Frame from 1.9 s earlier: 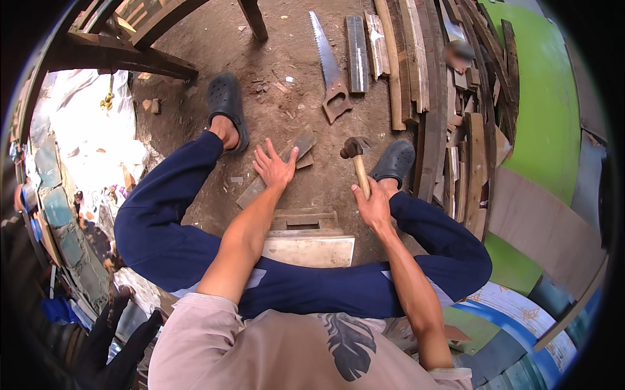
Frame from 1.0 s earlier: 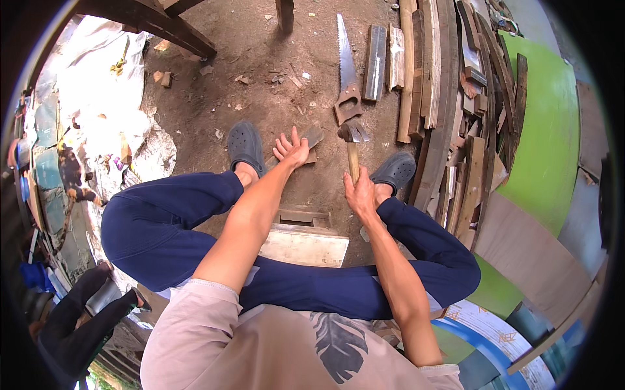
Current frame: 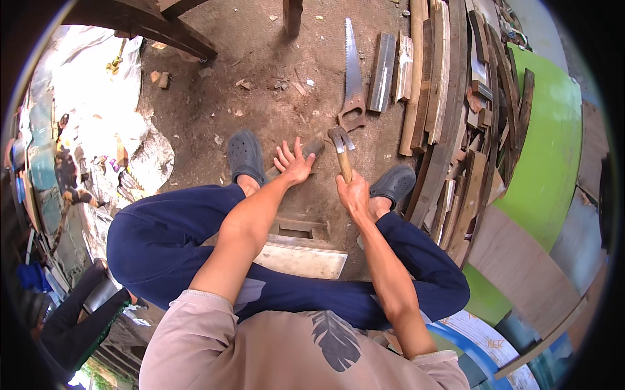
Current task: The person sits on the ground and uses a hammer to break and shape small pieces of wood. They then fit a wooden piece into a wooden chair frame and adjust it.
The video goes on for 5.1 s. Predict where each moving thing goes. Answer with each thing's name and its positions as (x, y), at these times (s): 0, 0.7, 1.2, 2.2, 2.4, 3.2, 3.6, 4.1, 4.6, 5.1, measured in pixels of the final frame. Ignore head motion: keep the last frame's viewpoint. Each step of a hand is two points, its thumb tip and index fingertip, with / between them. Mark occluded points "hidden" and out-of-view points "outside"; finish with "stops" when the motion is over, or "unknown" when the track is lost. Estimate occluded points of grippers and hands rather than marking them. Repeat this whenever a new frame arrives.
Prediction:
claw hammer with wooden handle: (344, 159) (347, 165) (366, 154) (389, 183) (387, 184) (390, 192) (391, 189) (392, 194) (384, 172) (378, 185)
long weathered wooden slat: hidden hidden (290, 161) (290, 180) (287, 180) (287, 189) (286, 185) (276, 164) (280, 162) (285, 151)
right hand: (341, 176)/(345, 177) (345, 181)/(348, 181) (356, 175)/(358, 181) (389, 212)/(404, 214) (389, 211)/(405, 213) (394, 219)/(406, 219) (393, 215)/(406, 218) (394, 220)/(407, 221) (383, 202)/(395, 202) (369, 208)/(376, 211)

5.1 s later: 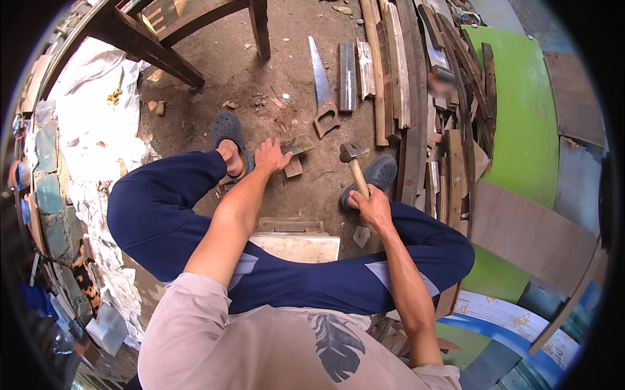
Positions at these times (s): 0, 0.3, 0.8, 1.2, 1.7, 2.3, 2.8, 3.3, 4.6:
claw hammer with wooden handle: (355, 170) (357, 168) (346, 161) (345, 167) (335, 163) (334, 160) (348, 154) (339, 161) (339, 167)
long weathered wooden slat: (270, 161) (269, 163) (269, 167) (275, 169) (272, 170) stops
left hand: (288, 156)/(275, 139) (287, 166)/(277, 152) (285, 174)/(279, 155) (285, 172)/(281, 156) (281, 168)/(281, 161) (281, 169)/(280, 165) (281, 167)/(280, 165) (282, 171)/(280, 169) (281, 174)/(278, 166)
right hand: (351, 192)/(359, 195) (352, 189)/(361, 196) (343, 183)/(354, 186) (339, 185)/(350, 188) (330, 183)/(338, 186) (330, 177)/(335, 180) (336, 170)/(340, 177) (328, 178)/(332, 184) (335, 185)/(337, 189)

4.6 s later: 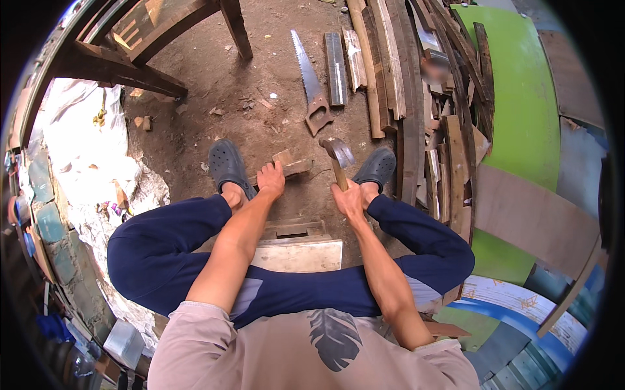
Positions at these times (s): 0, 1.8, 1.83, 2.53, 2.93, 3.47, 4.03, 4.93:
claw hammer with wooden handle: (338, 167) (333, 185) (335, 182) (334, 182) (332, 184) (340, 165) (338, 179) (327, 181)
left hand: (279, 176)/(276, 168) (280, 180)/(274, 166) (280, 180)/(273, 166) (291, 186)/(272, 161) (291, 187)/(273, 158) (290, 188)/(273, 156) (289, 190)/(274, 157) (285, 194)/(273, 158)

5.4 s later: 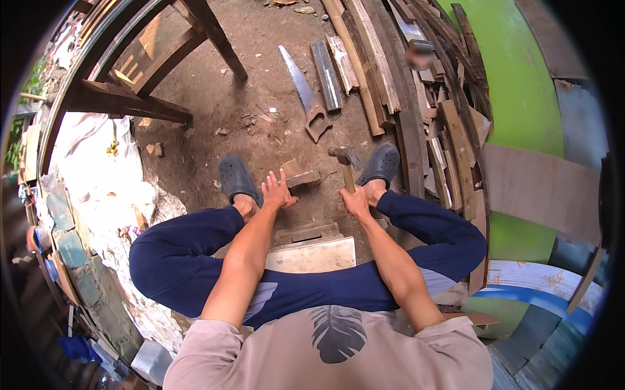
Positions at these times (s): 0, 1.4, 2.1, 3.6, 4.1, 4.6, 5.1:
claw hammer with wooden handle: (348, 172) (342, 164) (327, 169) (323, 165) (325, 164) (333, 159) (333, 156)
long weathered wooden slat: (279, 185) (271, 175) stops
left hand: (297, 200)/(280, 169) (290, 180)/(283, 164) (287, 181)/(277, 168) (288, 187)/(281, 163) stops
right hand: (340, 189)/(345, 194) (338, 184)/(342, 190) (322, 188)/(327, 195) (328, 177)/(332, 180) (324, 184)/(327, 191) (327, 180)/(329, 187) (322, 179)/(324, 183)

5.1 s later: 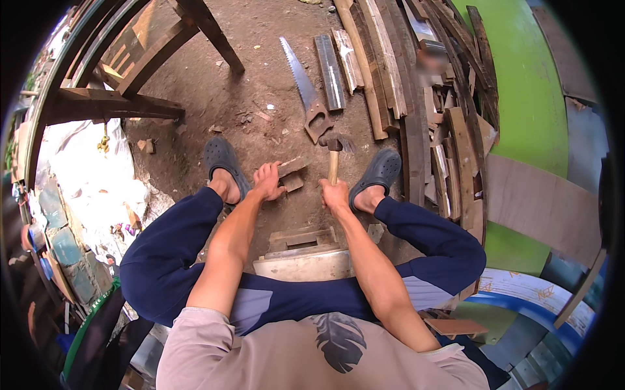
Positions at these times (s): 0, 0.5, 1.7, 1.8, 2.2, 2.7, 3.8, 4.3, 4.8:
claw hammer with wooden handle: (334, 160) (372, 185) (347, 199) (349, 199) (358, 208) (357, 208) (359, 209) stops
long weathered wooden slat: (270, 176) (268, 174) (278, 188) (280, 185) (291, 185) (281, 178) (304, 206) (289, 187) (290, 177)
left hand: (284, 190)/(278, 162) (284, 176)/(272, 160) (299, 180)/(280, 162) (300, 179)/(286, 159) (298, 169)/(295, 164) (310, 177)/(298, 161) (312, 210)/(313, 196) (296, 185)/(295, 175) (299, 176)/(299, 167)
right hand: (321, 183)/(323, 188) (381, 210)/(395, 210) (361, 216)/(366, 209) (363, 216)/(368, 210) (369, 228)/(379, 221) (369, 228)/(381, 221) (372, 229)/(383, 220) stops

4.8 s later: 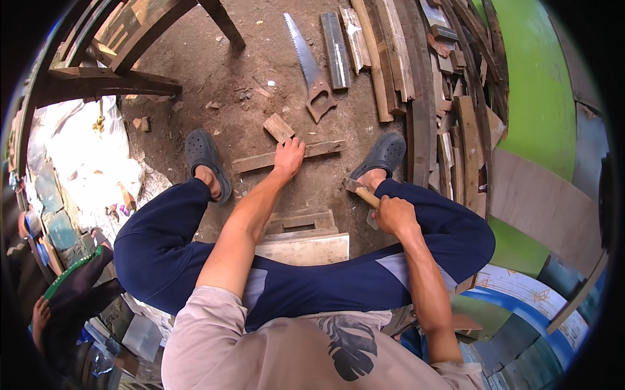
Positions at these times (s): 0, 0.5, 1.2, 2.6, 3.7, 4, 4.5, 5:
claw hammer with wooden handle: (363, 193) (363, 194) (363, 189) (369, 175) (366, 183) (326, 177) (325, 163) (327, 160)
long weathered wooden slat: (289, 156) (289, 154) (289, 153) (265, 135) (287, 154) (295, 152) stops
left hand: (298, 155)/(299, 147) (286, 126)/(259, 116) (277, 164)/(262, 145) (221, 146)/(218, 131) (259, 171)/(259, 154) (273, 165)/(270, 146) (272, 165)/(270, 151) (271, 162)/(269, 153)
right hand: (376, 215)/(387, 206) (375, 216)/(386, 207) (373, 211)/(385, 204) (379, 199)/(380, 192) (371, 205)/(383, 198) (329, 184)/(331, 191) (331, 163)/(332, 172) (327, 162)/(327, 171)

